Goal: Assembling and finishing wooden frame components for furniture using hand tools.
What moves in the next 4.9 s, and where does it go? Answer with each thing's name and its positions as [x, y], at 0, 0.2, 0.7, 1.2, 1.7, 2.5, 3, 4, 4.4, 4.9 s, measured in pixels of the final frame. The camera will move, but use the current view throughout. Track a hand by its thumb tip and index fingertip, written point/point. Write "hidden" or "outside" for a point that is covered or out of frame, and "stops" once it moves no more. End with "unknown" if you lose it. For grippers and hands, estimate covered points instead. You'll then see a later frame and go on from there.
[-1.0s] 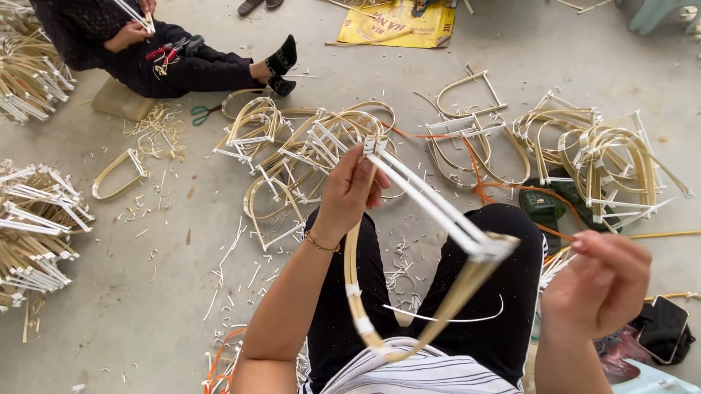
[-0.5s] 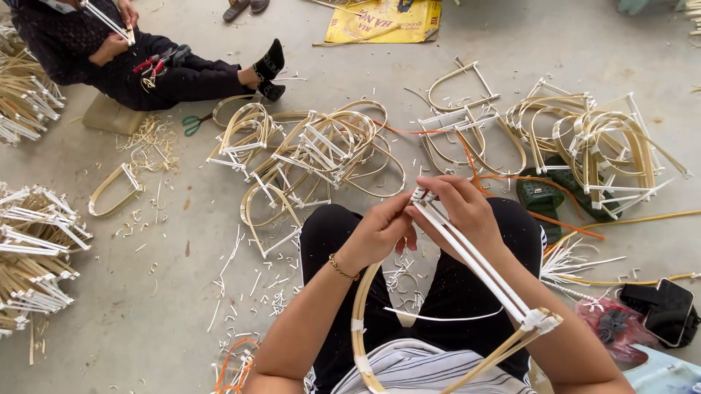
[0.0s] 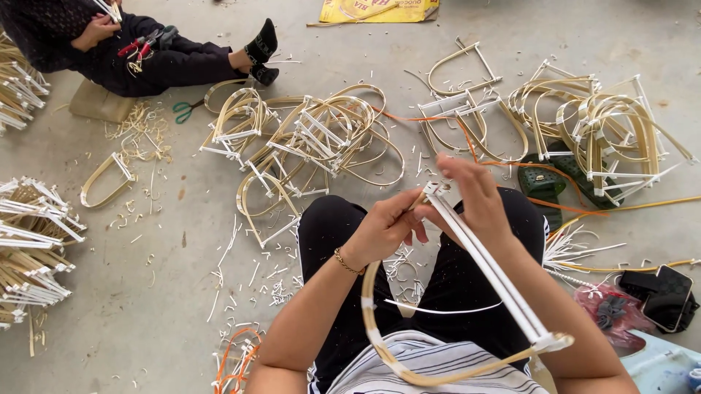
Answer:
U-shaped bamboo frame with white crossbars: [455, 290] [448, 288] [431, 289] [394, 276] [377, 284] [429, 283] [385, 258] [392, 252] [410, 330] [395, 339]
red-handled pruning shears: hidden hidden hidden hidden hidden hidden [491, 281] [540, 288] [494, 288] [460, 274]
left hand: [419, 213]/[432, 190] [417, 208]/[432, 188] [415, 208]/[429, 185] [401, 235]/[415, 210] [397, 305]/[395, 299] [421, 303]/[420, 292] [382, 194]/[396, 175] [442, 231]/[448, 221] [427, 266]/[440, 256] [418, 268]/[429, 259]
right hand: [421, 205]/[440, 167] [434, 211]/[453, 165] [441, 204]/[438, 181] [452, 226]/[443, 235] [418, 304]/[431, 325] [429, 300]/[424, 319] [499, 292]/[505, 298] [524, 325]/[504, 304] [495, 350]/[478, 274] [484, 337]/[463, 265]

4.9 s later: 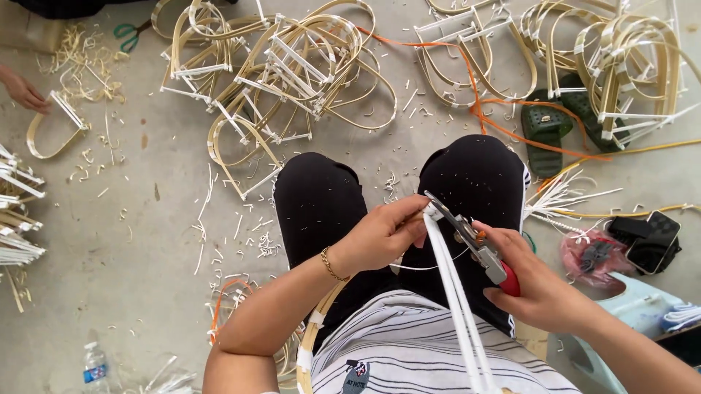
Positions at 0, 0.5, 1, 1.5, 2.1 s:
U-shaped bamboo frame with white crossbars: [394, 312] [376, 286] [283, 26] outside outside
red-handled pruning shears: [474, 245] [485, 202] [535, 181] [522, 173] [522, 173]
U-shaped bamboo frame with white crossbar: [505, 60] [505, 60] [505, 60] [505, 60] [544, 41]
left hand: [422, 224]/[436, 214] [412, 195]/[423, 180] [313, 111]/[305, 102] [444, 181]/[438, 170] [404, 298]/[423, 303]
right hand: [489, 294]/[474, 219] [486, 246]/[488, 223] [526, 219]/[550, 206] [499, 159]/[512, 141] [545, 94]/[539, 100]

